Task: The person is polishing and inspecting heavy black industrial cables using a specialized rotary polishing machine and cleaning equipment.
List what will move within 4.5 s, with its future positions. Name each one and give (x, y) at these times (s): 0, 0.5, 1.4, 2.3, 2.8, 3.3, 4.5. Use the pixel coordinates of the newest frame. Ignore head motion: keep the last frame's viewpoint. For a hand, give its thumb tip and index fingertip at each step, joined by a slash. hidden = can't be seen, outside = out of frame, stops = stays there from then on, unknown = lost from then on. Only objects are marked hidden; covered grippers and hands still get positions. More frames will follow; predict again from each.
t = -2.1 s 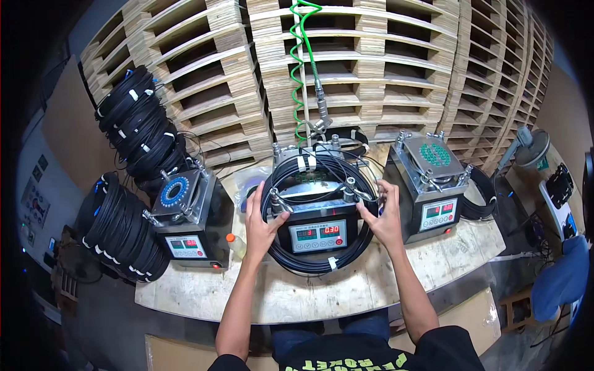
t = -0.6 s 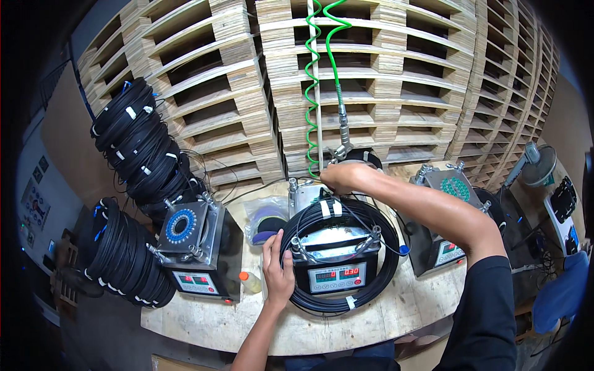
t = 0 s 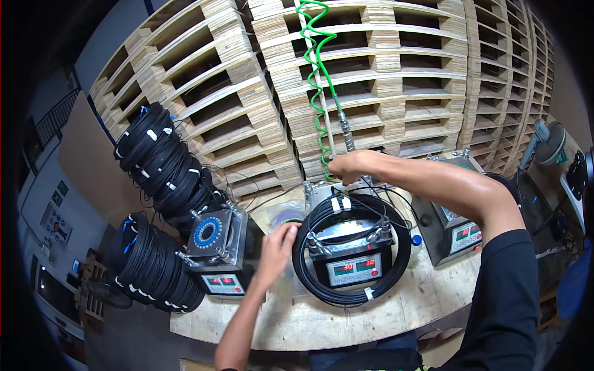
coiled black cable with white tape: (352, 249) (347, 249) (345, 250) (350, 253) (350, 250) (349, 251) (356, 328)
left hand: (295, 230)/(297, 227) (330, 189)/(323, 193) (327, 195)/(327, 194) (290, 253)/(299, 241) (298, 261)/(294, 248) (306, 269)/(292, 252) (309, 340)/(295, 318)
right hand: (345, 180)/(346, 179) (346, 187)/(351, 181) (344, 186)/(352, 182) (398, 225)/(392, 213) (409, 236)/(407, 221) (394, 249)/(407, 222) (405, 327)/(415, 300)

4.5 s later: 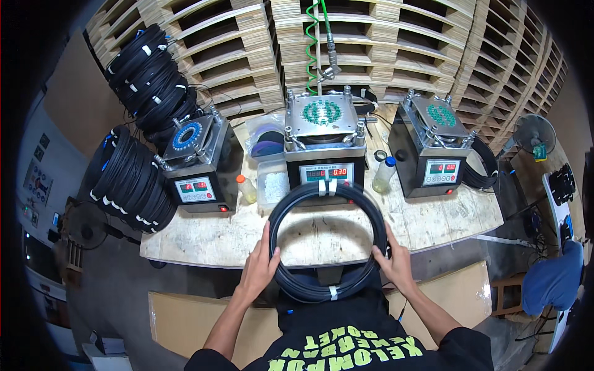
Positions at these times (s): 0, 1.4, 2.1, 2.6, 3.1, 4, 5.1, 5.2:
coiled black cable with white tape: (327, 241) (323, 254) stops
square metal fixture plate with green sockets: (321, 114) (320, 119) (299, 85) (290, 85) (292, 81) (284, 85) stops
metal spray gun on green hose: (331, 68) (331, 68) (331, 68) (331, 68) (331, 68) (343, 87) (316, 96) (318, 87)
left hand: (278, 250)/(265, 222) (296, 124)/(294, 117) (285, 112)/(283, 115) (286, 113)/(274, 127) (289, 107)/(281, 101) (284, 113)/(273, 104) (285, 119)/(270, 104) (287, 119)/(274, 103)
right hand: (376, 250)/(388, 222) (340, 108)/(344, 117) (307, 63)/(306, 76) (310, 65)/(313, 67) (357, 78)/(359, 79) (336, 92)/(331, 85) (307, 103)/(307, 97) (311, 88)/(313, 83)

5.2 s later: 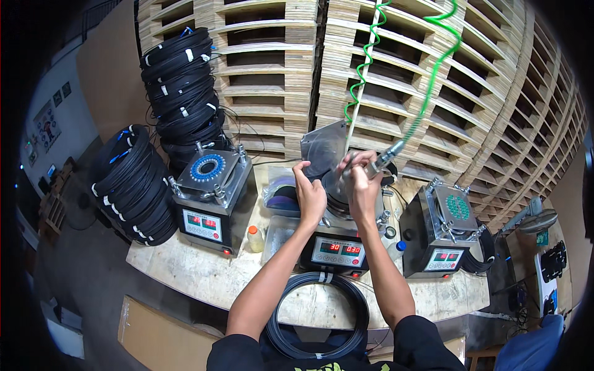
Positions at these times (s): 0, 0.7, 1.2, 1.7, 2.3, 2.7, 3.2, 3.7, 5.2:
metal spray gun on green hose: (364, 173) (407, 184) (426, 203) (425, 206) (421, 207) (418, 207) (385, 194) (397, 194) (405, 171)
round black polishing pad: (334, 186) (334, 186) (346, 188) (342, 184) (342, 186) (345, 174) (318, 153) (319, 157) (348, 188)
left hand: (315, 183)/(307, 164) (319, 185)/(314, 165) (333, 200)/(344, 187) (333, 196)/(350, 192) (335, 205)/(353, 196) (339, 195)/(353, 187) (324, 186)/(325, 152) (323, 181)/(320, 150) (326, 174)/(328, 166)
right hand: (352, 166)/(356, 162) (389, 177)/(388, 173) (399, 199)/(398, 192) (395, 205)/(396, 197) (392, 207)/(392, 199) (393, 204)/(392, 197) (366, 189)/(368, 187) (378, 192)/(379, 184) (393, 167)/(390, 157)

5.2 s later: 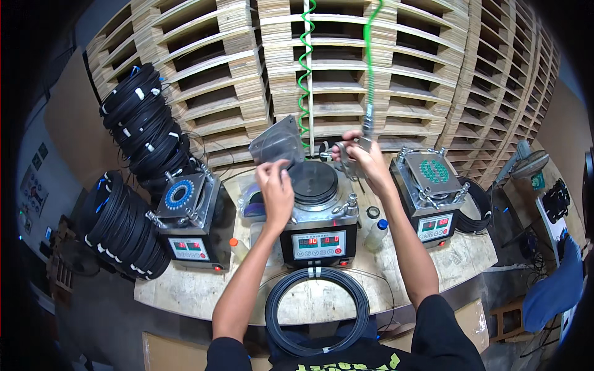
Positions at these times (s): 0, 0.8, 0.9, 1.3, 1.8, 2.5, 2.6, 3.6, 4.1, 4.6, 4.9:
metal spray gun on green hose: (358, 150) (327, 128) stops
clear bottle with blue cap: (377, 235) (377, 235) (377, 235) (379, 234) (347, 173) (312, 156) (316, 154) (363, 176) (381, 233) (376, 238) (376, 238)
left hand: (284, 172)/(285, 164) (272, 189)/(262, 163) (269, 187)/(259, 162) (274, 186)/(263, 162) (280, 189)/(265, 166) (283, 189)/(267, 168) (283, 189)/(267, 168) (277, 190)/(262, 169) (279, 185)/(264, 167) (269, 176)/(257, 172) (281, 180)/(276, 180)
right hand: (349, 149)/(345, 139) (359, 153)/(360, 134) (371, 170)/(371, 148) (371, 239)/(388, 220) (351, 186)/(347, 159) (327, 167)/(315, 153) (332, 166)/(320, 151) (355, 179)/(359, 158) (370, 234)/(386, 219) (334, 139)/(327, 135) (266, 122)/(272, 129)

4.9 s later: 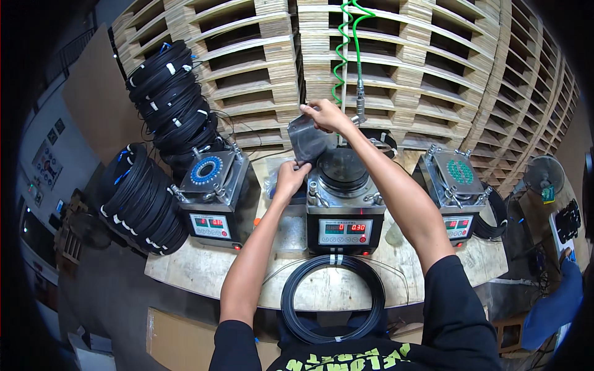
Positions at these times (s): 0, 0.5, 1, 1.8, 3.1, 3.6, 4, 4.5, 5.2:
coiled black cable with white tape: (333, 300) (333, 300) (333, 300) (333, 300) (329, 302) (332, 304) (308, 306) (178, 217) (176, 202)
square metal fixture plate with green sockets: (312, 138) (335, 139) (339, 157) (342, 166) stops
left hand: (306, 166)/(300, 166) (318, 166)/(308, 140) (311, 163)/(306, 149) (313, 176)/(308, 163) (298, 281)/(296, 266) (297, 282)/(294, 264) (270, 283)/(262, 265) (165, 200)/(161, 181) (167, 191)/(168, 173)
right hand: (297, 107)/(301, 115) (356, 129)/(360, 121) (365, 158)/(368, 145) (366, 169)/(366, 157) (356, 275)/(366, 269) (363, 283)/(370, 266) (344, 272)/(349, 252) (225, 189)/(236, 169) (251, 192)/(258, 179)

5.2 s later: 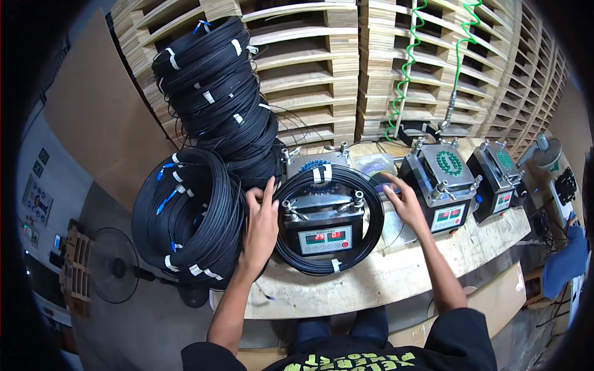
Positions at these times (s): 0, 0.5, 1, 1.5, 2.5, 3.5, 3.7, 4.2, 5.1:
coiled black cable with white tape: (326, 220) (324, 251) (327, 244) (325, 247) (325, 221) (317, 209) stops
left hand: (276, 207)/(273, 182) (306, 278)/(320, 263) (320, 277)/(320, 250) (243, 274)/(238, 268) (279, 160)/(282, 158) (276, 158)/(278, 149) (273, 159)/(276, 150) (273, 162)/(275, 152) (304, 158)/(303, 158)
right hand: (384, 192)/(383, 179) (367, 268)/(358, 263) (348, 279)/(340, 264) (409, 233)/(408, 227) (367, 160)/(363, 163) (326, 160)/(328, 157) (323, 155)/(328, 154) (320, 163)/(322, 158) (338, 188)/(333, 165)

